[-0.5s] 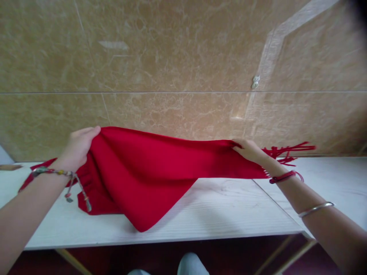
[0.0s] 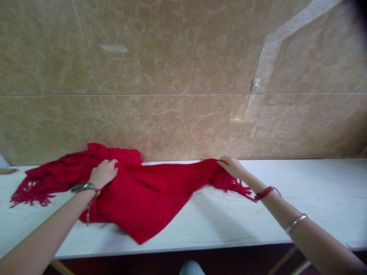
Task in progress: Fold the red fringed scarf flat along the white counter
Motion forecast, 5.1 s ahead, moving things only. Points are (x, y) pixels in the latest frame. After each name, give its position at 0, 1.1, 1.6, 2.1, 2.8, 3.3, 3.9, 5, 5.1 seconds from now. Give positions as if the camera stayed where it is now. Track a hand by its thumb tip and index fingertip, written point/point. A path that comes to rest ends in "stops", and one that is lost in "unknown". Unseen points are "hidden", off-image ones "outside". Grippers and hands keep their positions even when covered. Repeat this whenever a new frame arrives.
red fringed scarf: (149, 195) (139, 197) (137, 195) (138, 196) (138, 196) (138, 198) (140, 198) (143, 196) (143, 196)
left hand: (118, 166)/(118, 162) (184, 165)/(186, 169) (177, 163)/(178, 166) (190, 169)/(192, 172) (191, 174)/(193, 174) (187, 173)/(190, 172) (189, 175)/(190, 174) (186, 176)/(192, 173) (185, 175)/(190, 173)
right hand: (218, 162)/(218, 167) (209, 171)/(203, 171) (211, 170)/(204, 162) (199, 176)/(196, 165) (195, 181)/(192, 166) (201, 175)/(198, 167) (196, 176)/(193, 168) (195, 178)/(190, 172) (202, 173)/(197, 173)

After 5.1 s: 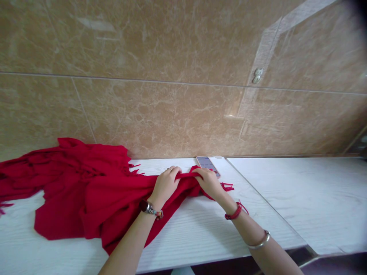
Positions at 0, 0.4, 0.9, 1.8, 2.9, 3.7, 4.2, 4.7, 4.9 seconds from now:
red fringed scarf: (126, 205) (129, 205) (151, 201) (160, 201) (167, 203) (171, 201) (171, 205) (172, 200) (170, 201)
left hand: (177, 177)/(182, 175) (179, 179)/(185, 177) (173, 170)/(171, 169) (177, 174)/(175, 176) (181, 179)/(179, 178) (173, 178)/(177, 175) (177, 186)/(188, 172) (169, 171)/(172, 172) (170, 168)/(172, 169)
right hand: (196, 174)/(190, 174) (192, 180)/(185, 174) (217, 164)/(211, 162) (194, 176)/(195, 160) (192, 177)/(187, 170) (200, 171)/(197, 171) (195, 178)/(191, 179) (206, 166)/(202, 167) (203, 167)/(199, 166)

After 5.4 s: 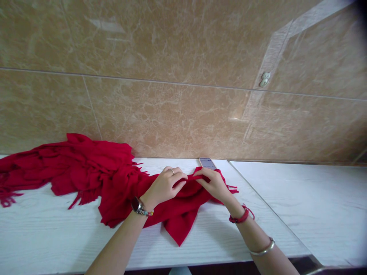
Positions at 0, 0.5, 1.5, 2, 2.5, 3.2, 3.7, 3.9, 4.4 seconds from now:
red fringed scarf: (173, 205) (174, 198) (174, 205) (176, 202) (176, 205) (177, 201) (179, 201) (180, 200) (182, 201)
left hand: (185, 182)/(187, 181) (171, 175)/(168, 169) (178, 176)/(177, 179) (171, 169)/(170, 172) (179, 177)/(177, 179) (165, 170)/(170, 167) (170, 174)/(175, 171) stops
right hand: (196, 178)/(193, 179) (207, 168)/(205, 167) (188, 184)/(185, 169) (202, 172)/(200, 161) (197, 177)/(198, 180) (205, 167)/(202, 168) (207, 166)/(203, 170) (212, 165)/(211, 160) (211, 163)/(208, 165)

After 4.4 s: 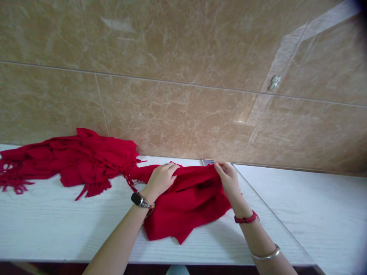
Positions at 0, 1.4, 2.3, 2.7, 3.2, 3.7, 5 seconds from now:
left hand: (174, 174)/(179, 169) (172, 165)/(172, 165) (183, 176)/(182, 170) (173, 177)/(184, 172) (172, 178)/(186, 171) (174, 174)/(183, 166) (181, 171)/(183, 170)
right hand: (216, 165)/(212, 166) (208, 169)/(204, 170) (217, 166)/(218, 158) (207, 176)/(199, 172) (195, 184)/(192, 168) (214, 171)/(208, 162) (211, 170)/(206, 162)

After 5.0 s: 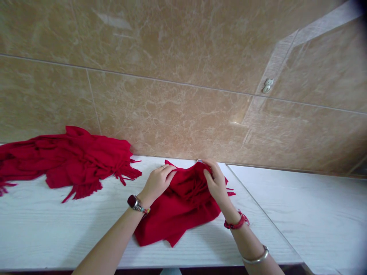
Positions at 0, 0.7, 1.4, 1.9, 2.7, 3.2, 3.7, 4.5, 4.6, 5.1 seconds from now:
red fringed scarf: (180, 202) (180, 200) (188, 187) (182, 195) (189, 189) (189, 195) (189, 198) (192, 197) (192, 197) (190, 192)
left hand: (175, 171)/(178, 171) (174, 157)/(175, 161) (178, 147)/(172, 154) (188, 148)/(187, 154) (179, 144)/(177, 150) (176, 149)/(178, 153) (183, 148)/(184, 153) (183, 155)/(180, 154) (181, 155)/(178, 153) (176, 146)/(172, 149)
right hand: (205, 171)/(200, 162) (202, 160)/(197, 151) (227, 133)/(221, 135) (187, 156)/(182, 151) (230, 131)/(226, 130) (203, 140)/(201, 146) (187, 156)/(183, 143) (187, 155)/(183, 147) (188, 151)/(184, 153) (193, 152)/(193, 135)

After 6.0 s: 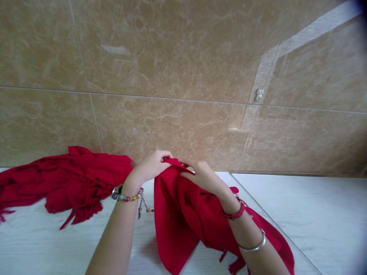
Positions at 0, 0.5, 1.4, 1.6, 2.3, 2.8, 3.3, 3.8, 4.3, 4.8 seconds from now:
red fringed scarf: (198, 214) (201, 191) (194, 211) (193, 209) (203, 202) (189, 221) (185, 218) (197, 196) (200, 184) (190, 204)
left hand: (173, 163)/(173, 166) (150, 148)/(157, 148) (173, 154)/(175, 160) (169, 149)/(171, 156) (141, 155)/(147, 155) (164, 154)/(167, 154) (152, 145)/(154, 146) (150, 153)/(153, 152) (124, 144)/(129, 140) (173, 159)/(175, 164)
right hand: (183, 173)/(177, 165) (231, 138)/(231, 149) (182, 171)/(181, 172) (183, 167)/(182, 166) (256, 135)/(249, 141) (169, 182)/(166, 179) (169, 182)/(169, 180) (223, 142)/(222, 145) (261, 140)/(259, 142) (177, 176)/(172, 165)

